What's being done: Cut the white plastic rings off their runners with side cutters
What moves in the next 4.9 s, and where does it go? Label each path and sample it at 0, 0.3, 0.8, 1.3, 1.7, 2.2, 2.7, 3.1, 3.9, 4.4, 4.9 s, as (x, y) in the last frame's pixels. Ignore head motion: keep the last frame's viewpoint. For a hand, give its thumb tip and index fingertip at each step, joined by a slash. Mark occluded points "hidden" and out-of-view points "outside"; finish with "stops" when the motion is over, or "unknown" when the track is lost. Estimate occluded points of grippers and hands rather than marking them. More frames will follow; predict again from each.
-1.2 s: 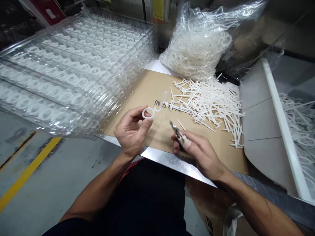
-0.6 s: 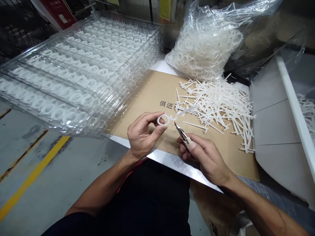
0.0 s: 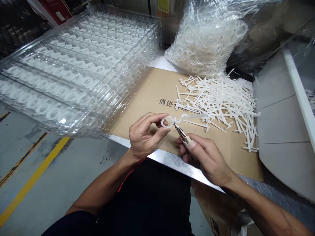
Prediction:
side cutters: (182, 134) (182, 134) (183, 134) (182, 133) (184, 130) (184, 129) (184, 129) (184, 131) (184, 131) (187, 123) (189, 121)
white plastic ring: (167, 122) (168, 123) (168, 123) (169, 124) (168, 121) (166, 122) (168, 124) (168, 124) (168, 125) (165, 111) outside
white plastic runner: (190, 117) (186, 118) (186, 118) (186, 119) (201, 127) hidden hidden hidden hidden hidden hidden
left hand: (170, 128)/(169, 115) (170, 128)/(169, 115) (171, 129)/(170, 116) (171, 130)/(171, 117) (170, 128)/(169, 116) (168, 128)/(167, 115) (171, 131)/(169, 117) (171, 131)/(169, 117) (172, 133)/(168, 118) (167, 117)/(166, 104) outside
right hand: (185, 140)/(183, 152) (186, 140)/(185, 153) (186, 139)/(182, 152) (185, 138)/(177, 147) (187, 134)/(181, 148) (188, 132)/(180, 144) (187, 133)/(180, 144) (186, 136)/(179, 144) (187, 136)/(180, 145) (191, 130)/(182, 136) (193, 128)/(186, 138)

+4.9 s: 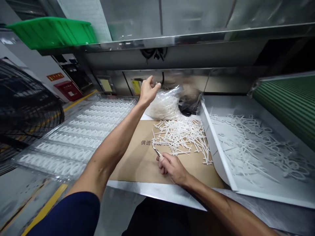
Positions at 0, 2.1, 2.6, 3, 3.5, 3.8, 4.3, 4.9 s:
side cutters: (157, 153) (152, 162) (152, 160) (153, 161) (154, 165) stops
white plastic ring: hidden (149, 131) (145, 139) (141, 145) (137, 152) (142, 156) (142, 158) (142, 158)
white plastic runner: hidden (154, 130) (150, 136) (147, 140) (144, 144) (148, 147) (152, 151) (151, 152)
white plastic ring: hidden hidden hidden hidden (147, 140) (151, 142) (155, 146) (154, 147)
left hand: (160, 84)/(154, 77) (156, 129)/(151, 129) unknown
right hand: (159, 156)/(159, 165) (154, 169)/(161, 162) (152, 166)/(160, 160) (154, 169)/(161, 162) (157, 170)/(154, 163) (155, 168)/(155, 172) stops

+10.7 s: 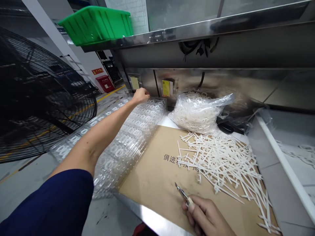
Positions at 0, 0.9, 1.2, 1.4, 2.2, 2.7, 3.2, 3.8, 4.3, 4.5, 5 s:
side cutters: (184, 195) (171, 224) (170, 227) (170, 224) (173, 225) (176, 218) (185, 196) (185, 201) stops
white plastic runner: hidden hidden (185, 175) (177, 166) (186, 176) (185, 173) (180, 174) (182, 180) (181, 181) (182, 182) (185, 183)
white plastic ring: hidden hidden (175, 176) (172, 172) (177, 177) (176, 176) (170, 179) (168, 186) (168, 187) stops
left hand: (150, 98)/(150, 97) (191, 172)/(195, 170) (175, 174)/(178, 172) (172, 171)/(175, 170) (180, 183)/(177, 180) (176, 181)/(176, 176) (171, 183)/(170, 175) (170, 191)/(168, 182) (170, 191)/(168, 183) (171, 192)/(168, 183) (172, 193)/(170, 183)
right hand: (186, 199)/(190, 220) outside outside outside/(178, 232) outside/(178, 234) (179, 229)/(182, 233) (187, 204)/(192, 223) (186, 206)/(190, 226) stops

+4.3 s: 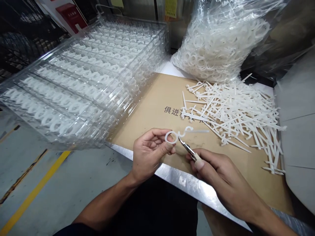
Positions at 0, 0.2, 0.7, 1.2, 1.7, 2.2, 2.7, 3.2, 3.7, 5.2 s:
side cutters: (190, 151) (190, 151) (191, 151) (191, 150) (191, 150) (191, 150) (193, 143) (192, 144) (192, 145) (182, 147)
left hand: (174, 142)/(171, 133) (175, 142)/(172, 133) (176, 144)/(173, 134) (176, 145)/(173, 134) (178, 145)/(174, 134) (179, 144)/(175, 136) (177, 142)/(173, 134) (176, 144)/(173, 135) (177, 145)/(174, 136) (184, 88)/(185, 82)
right hand: (193, 156)/(196, 173) (192, 156)/(195, 173) (194, 156)/(195, 173) (193, 155)/(194, 172) (192, 155)/(194, 171) (193, 156)/(197, 174) (197, 149)/(191, 163) (195, 150)/(191, 165) (195, 151)/(191, 165) (187, 155)/(185, 142)

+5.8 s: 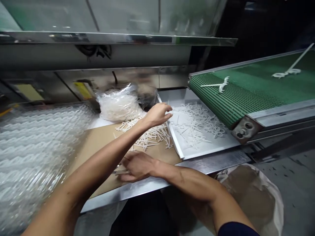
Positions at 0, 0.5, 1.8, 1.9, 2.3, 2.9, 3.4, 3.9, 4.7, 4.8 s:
side cutters: (121, 172) (122, 174) (119, 171) (119, 167) (119, 165) (122, 163) stops
white plastic runner with rings: hidden (178, 112) (111, 156) (112, 157) (110, 159) (111, 158) stops
left hand: (171, 115)/(172, 112) (178, 106)/(179, 108) (109, 166)/(107, 163) (109, 164)/(107, 163) (107, 166)/(105, 161) (109, 165)/(106, 160) stops
right hand: (117, 179)/(121, 165) (115, 180)/(123, 166) (122, 175)/(121, 166) (121, 173)/(121, 164) (120, 167)/(121, 172) (122, 165)/(127, 172) stops

